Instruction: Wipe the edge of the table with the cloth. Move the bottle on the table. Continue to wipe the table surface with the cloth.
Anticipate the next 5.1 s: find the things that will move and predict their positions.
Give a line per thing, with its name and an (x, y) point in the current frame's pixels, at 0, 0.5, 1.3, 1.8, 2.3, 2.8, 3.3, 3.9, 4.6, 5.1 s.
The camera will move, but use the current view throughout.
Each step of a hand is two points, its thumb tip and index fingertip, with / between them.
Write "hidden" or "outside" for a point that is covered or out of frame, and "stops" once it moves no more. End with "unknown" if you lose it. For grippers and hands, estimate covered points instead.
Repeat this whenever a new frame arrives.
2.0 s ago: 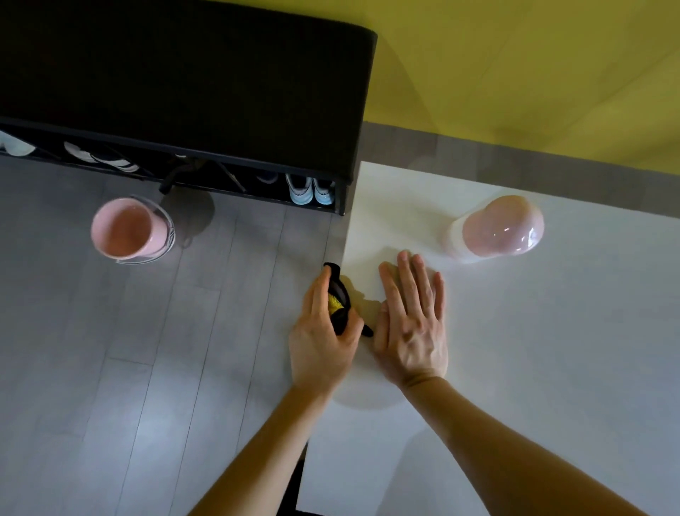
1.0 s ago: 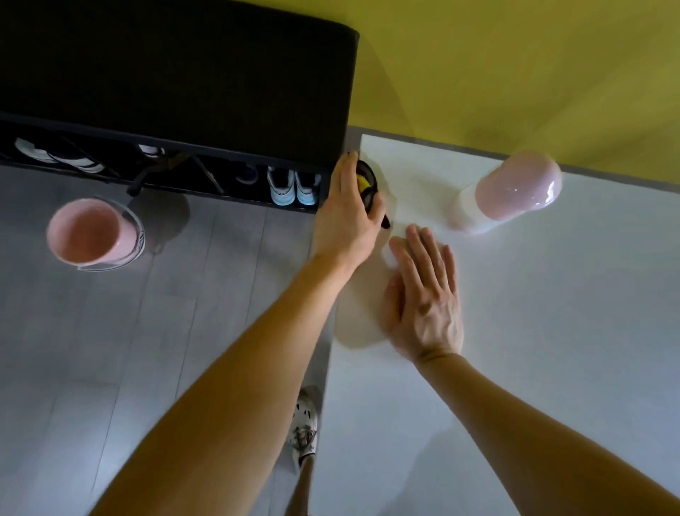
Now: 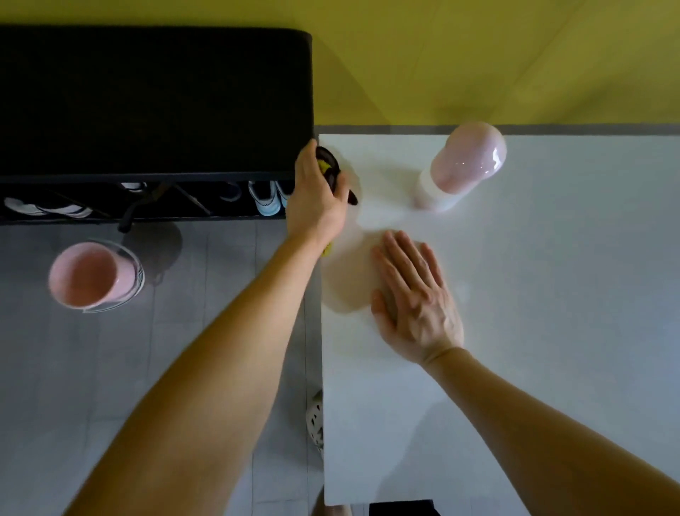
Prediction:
yellow cloth with black trim: (328, 174) (329, 306) (330, 340) (327, 252) (329, 269) (302, 239) (360, 219) (506, 175) (437, 165) (337, 165)
pink and white bottle: (460, 166) (460, 166) (460, 166) (460, 166) (460, 166) (460, 163) (473, 329) stops
left hand: (341, 171)/(312, 142) (346, 305)/(313, 264) (345, 344)/(312, 306) (346, 250)/(312, 220) (345, 267)/(310, 237) (317, 238)/(295, 197) (372, 229)/(358, 179) (498, 210)/(513, 84) (368, 206)/(340, 171) (363, 210)/(313, 188)
right hand: (378, 285)/(387, 242) (386, 279)/(385, 243) (390, 319)/(397, 277) (392, 317)/(401, 279) (391, 319)/(398, 280) (429, 190)/(490, 110) (444, 352)/(465, 287) (519, 122)/(498, 166) (433, 183)/(435, 161) (326, 161)/(328, 131)

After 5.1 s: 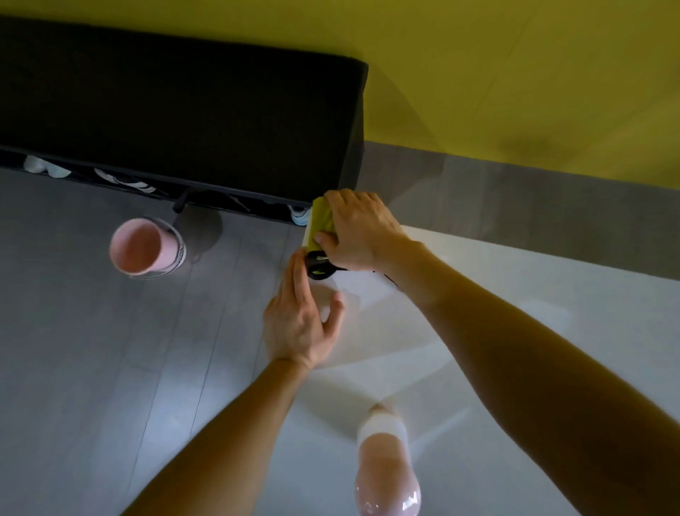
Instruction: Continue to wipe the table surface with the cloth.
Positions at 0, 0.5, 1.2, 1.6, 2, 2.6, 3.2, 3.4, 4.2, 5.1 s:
yellow cloth with black trim: (327, 236) (326, 237) (362, 246) (328, 235) (512, 274) (561, 284) (556, 283) (657, 299) (484, 265) (622, 295)
left hand: (337, 290)/(299, 254) (340, 292)/(299, 255) (343, 292)/(311, 255) (342, 295)/(310, 254) (342, 296)/(310, 253) (339, 296)/(322, 251) (369, 280)/(347, 260) (430, 280)/(412, 246) (469, 316)/(440, 281) (477, 318)/(449, 278)
right hand: (314, 233)/(329, 200) (303, 216)/(327, 203) (349, 228)/(356, 206) (313, 217)/(324, 209) (504, 254)/(507, 245) (554, 259)/(554, 249) (551, 267)/(551, 252) (657, 283)/(656, 286) (478, 248)/(476, 243) (621, 275)/(618, 265)

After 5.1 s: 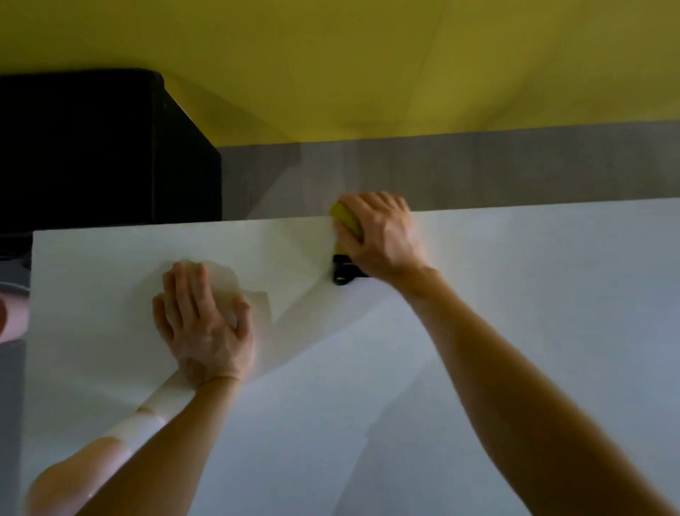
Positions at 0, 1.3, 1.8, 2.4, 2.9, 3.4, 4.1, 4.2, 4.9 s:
yellow cloth with black trim: (351, 238) (455, 237) (418, 236) (428, 237) (577, 223) (553, 226) outside outside outside
left hand: (232, 296)/(190, 266) (401, 303)/(374, 268) (397, 302)/(373, 265) (400, 303)/(373, 266) (404, 301)/(376, 265) (419, 299)/(394, 264) (593, 278)/(561, 239) stops
right hand: (340, 221)/(342, 212) (451, 217)/(448, 211) (403, 216)/(410, 218) (415, 212)/(420, 216) (581, 199)/(574, 204) (552, 210)/(547, 199) outside outside outside

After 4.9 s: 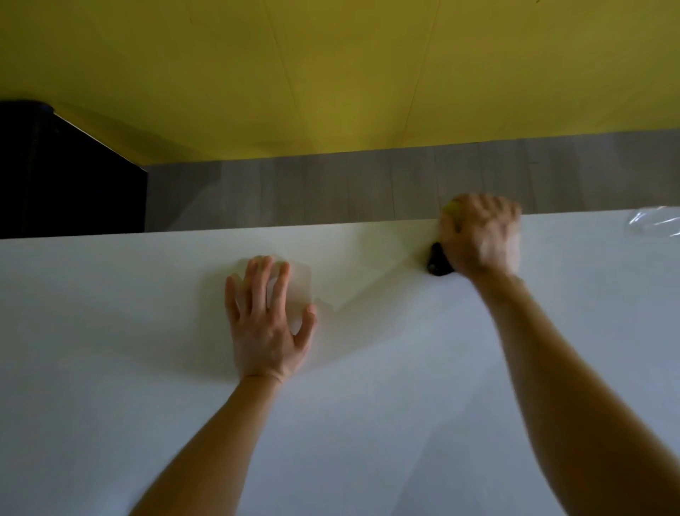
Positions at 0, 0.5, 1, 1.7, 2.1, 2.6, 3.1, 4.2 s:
yellow cloth with black trim: (455, 236) (481, 238) (363, 249) (481, 242) (506, 240) (580, 236) (646, 229) (624, 412)
left hand: (306, 299)/(279, 263) (306, 300)/(279, 263) (305, 302)/(277, 264) (423, 293)/(399, 257) (496, 298)/(470, 256) (502, 296)/(476, 255) (502, 296)/(477, 257) (495, 342)/(479, 307)
right hand: (452, 218)/(456, 224) (476, 219)/(474, 215) (359, 235)/(363, 227) (478, 225)/(474, 215) (491, 220)/(493, 226) (576, 209)/(576, 219) (657, 205)/(650, 199) (658, 407)/(662, 377)

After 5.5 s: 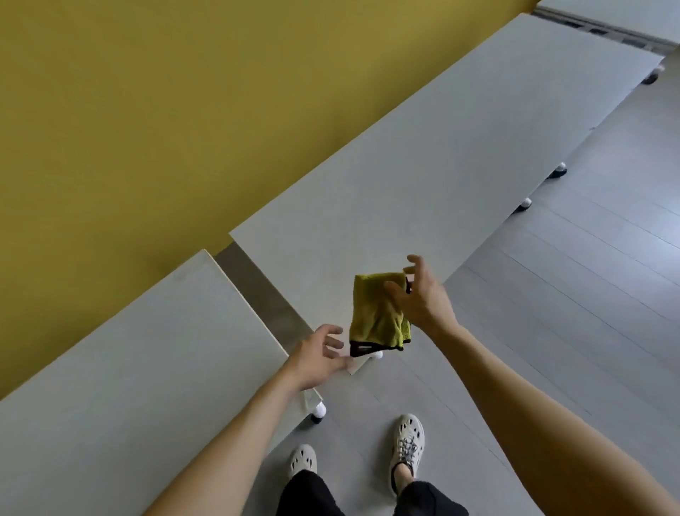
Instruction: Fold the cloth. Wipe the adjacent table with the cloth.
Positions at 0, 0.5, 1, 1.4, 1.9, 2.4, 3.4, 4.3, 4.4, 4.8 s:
yellow cloth with black trim: (379, 312) (382, 302) (390, 284) (349, 313) (341, 290) (361, 211) (340, 322) (401, 301) (380, 316) (356, 331)
left hand: (355, 362)/(344, 335) (316, 340)/(300, 307) (313, 298)/(282, 242) (315, 298)/(283, 240) (303, 297)/(284, 238) (298, 292)/(268, 231) (294, 295)/(289, 265) (305, 317)/(290, 266) (304, 317)/(290, 268) (294, 301)/(289, 268)
right hand: (388, 283)/(407, 259) (356, 294)/(377, 268) (375, 283)/(386, 253) (325, 323)/(322, 288) (320, 299)/(314, 268) (345, 214)/(348, 189) (319, 327)/(322, 293) (383, 302)/(392, 272) (357, 319)/(363, 287) (334, 346)/(327, 314)

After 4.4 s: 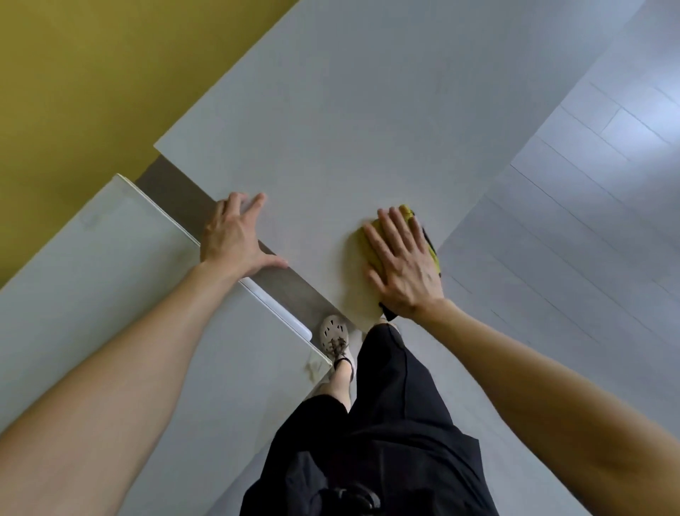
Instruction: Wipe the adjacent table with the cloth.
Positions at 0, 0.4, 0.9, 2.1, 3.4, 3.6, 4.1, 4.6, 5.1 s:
yellow cloth with black trim: (396, 256) (367, 279) (340, 239) (271, 224) (200, 153) (258, 83) (258, 128) (285, 100) (278, 115)
left hand: (295, 266)/(263, 196) (275, 243)/(260, 196) (266, 240)/(246, 189) (196, 262)/(155, 237) (195, 261)/(158, 238) (195, 262)/(158, 238) (195, 213)/(170, 203) (247, 142)/(217, 112) (246, 144)/(218, 116)
right hand: (365, 262)/(371, 218) (339, 300)/(325, 260) (313, 261)/(290, 229) (268, 252)/(231, 248) (176, 173)/(156, 145) (240, 97)/(224, 61) (245, 142)/(220, 115) (272, 114)/(249, 87) (270, 128)/(242, 101)

